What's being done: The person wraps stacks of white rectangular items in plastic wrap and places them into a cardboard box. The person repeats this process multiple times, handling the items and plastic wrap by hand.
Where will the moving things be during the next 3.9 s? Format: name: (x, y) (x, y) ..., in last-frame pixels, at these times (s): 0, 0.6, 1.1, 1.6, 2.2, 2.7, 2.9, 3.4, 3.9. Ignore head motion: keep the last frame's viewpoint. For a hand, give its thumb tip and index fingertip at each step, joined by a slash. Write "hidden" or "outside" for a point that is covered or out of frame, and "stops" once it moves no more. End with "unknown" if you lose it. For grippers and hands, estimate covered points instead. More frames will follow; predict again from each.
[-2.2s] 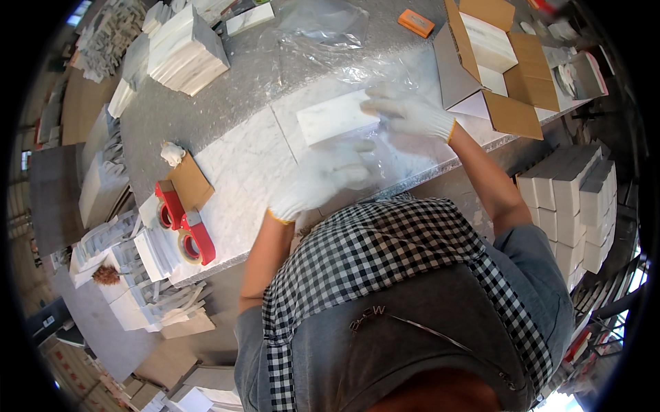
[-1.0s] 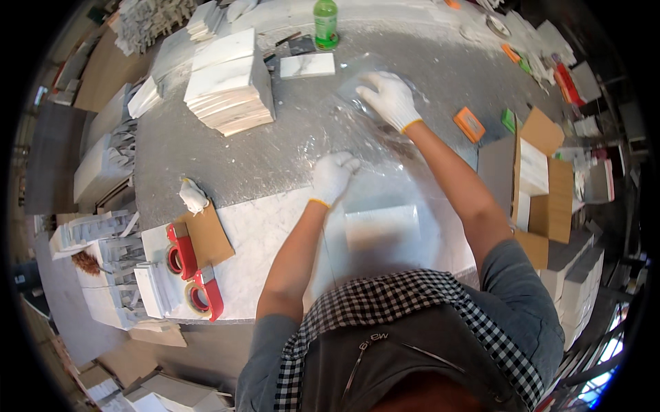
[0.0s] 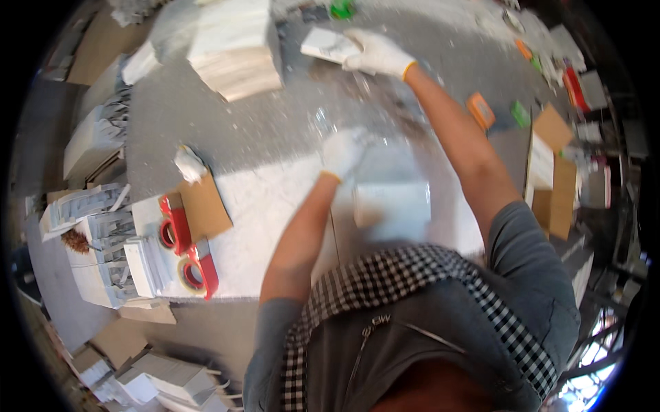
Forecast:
stack of white marble tiles: (392, 204) (392, 204) (392, 204) (392, 204) (393, 194) (392, 193) (394, 191) (389, 190) (376, 187)
white veined marble tile: (332, 45) (386, 198) (393, 197) (393, 197) (401, 190) (398, 189) (400, 187) (395, 188) (380, 183)
clear plastic wrap sheet: (387, 165) (394, 146) (397, 145) (408, 186) (406, 201) (402, 201) (403, 200) (402, 198) (385, 192)
left hand: (372, 138)/(366, 135) (368, 132)/(362, 127) (369, 117)/(366, 116) (389, 197)/(389, 190) (385, 219)/(387, 184) (370, 217)/(383, 169) (371, 208)/(385, 168) (379, 220)/(390, 175) (362, 173)/(335, 159)
right hand: (349, 68)/(350, 33) (409, 221)/(402, 175) (417, 177)/(427, 146) (427, 191)/(416, 179) (423, 224)/(417, 216) (425, 229)/(421, 220) (427, 225)/(424, 215) (433, 217)/(434, 199) (416, 187)/(417, 166)

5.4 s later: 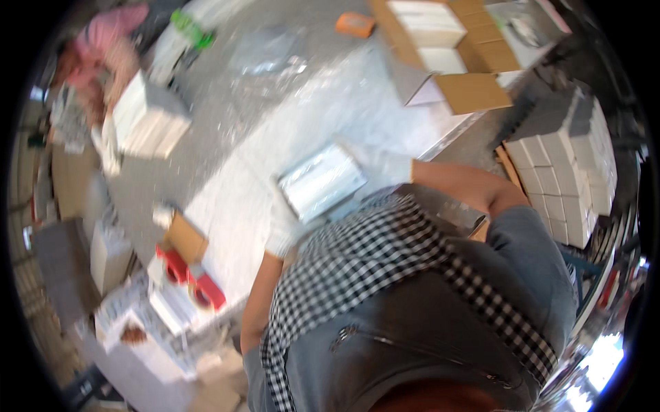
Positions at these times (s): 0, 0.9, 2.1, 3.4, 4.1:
stack of white marble tiles: (321, 182) (410, 102) (438, 56) (424, 48) (424, 48)
clear plastic wrap sheet: (321, 182) (424, 103) (448, 49) (437, 72) hidden
white cardboard box: (438, 49) (438, 49) (438, 49) (423, 44) (428, 45)
left hand: (327, 215)/(283, 173) (395, 165)/(353, 53) (428, 71)/(405, 24) (426, 96)/(402, 87) (435, 74)/(412, 74)
right hand: (359, 198)/(336, 136) (465, 150)/(450, 53) (478, 72)/(457, 20) (478, 86)/(470, 77) (464, 69)/(461, 69)

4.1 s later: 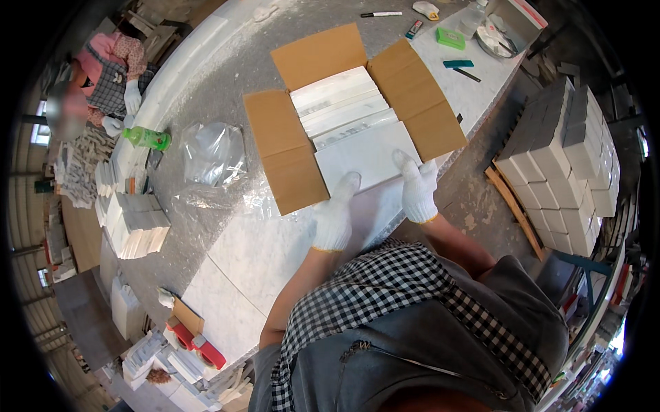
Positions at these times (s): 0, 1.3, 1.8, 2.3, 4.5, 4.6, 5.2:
white cardboard box: (353, 131) (349, 135) (354, 135) (351, 131) (340, 174) (340, 175) (356, 181)
left hand: (356, 176)/(339, 170) (361, 176)/(341, 180) (362, 177)/(311, 137) (373, 186)/(362, 141) (310, 173)/(266, 151) (307, 170)/(258, 144) (332, 111)/(323, 103)
right hand: (396, 152)/(401, 143) (344, 91)/(338, 85) (363, 109)/(340, 94) (366, 127)/(348, 100) (360, 212)/(361, 169) (358, 217)/(359, 173) (356, 207)/(355, 174)

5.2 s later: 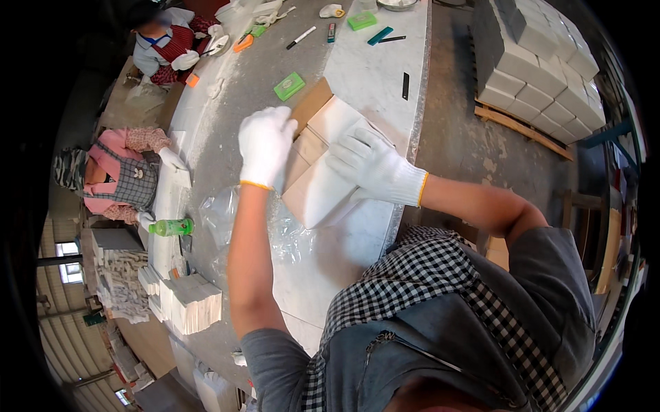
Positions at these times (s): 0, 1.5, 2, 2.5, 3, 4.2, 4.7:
white cardboard box: (330, 157) (326, 162) (331, 159) (343, 164) (327, 167) stops
red tape dispenser: (292, 395) (292, 395) (292, 395) (292, 395) (292, 395) (235, 215) (292, 144)
left hand: (293, 124)/(285, 122) (324, 112)/(314, 110) (315, 134)/(302, 141) (308, 133)/(299, 135) (235, 263)/(227, 269) (222, 216)/(232, 211) (276, 133)/(281, 149)
right hand: (356, 188)/(336, 159) (355, 188)/(331, 142) (367, 188)/(339, 145) (370, 174)/(332, 130) (368, 157)/(328, 125) (359, 187)/(331, 140) (355, 194)/(333, 152)

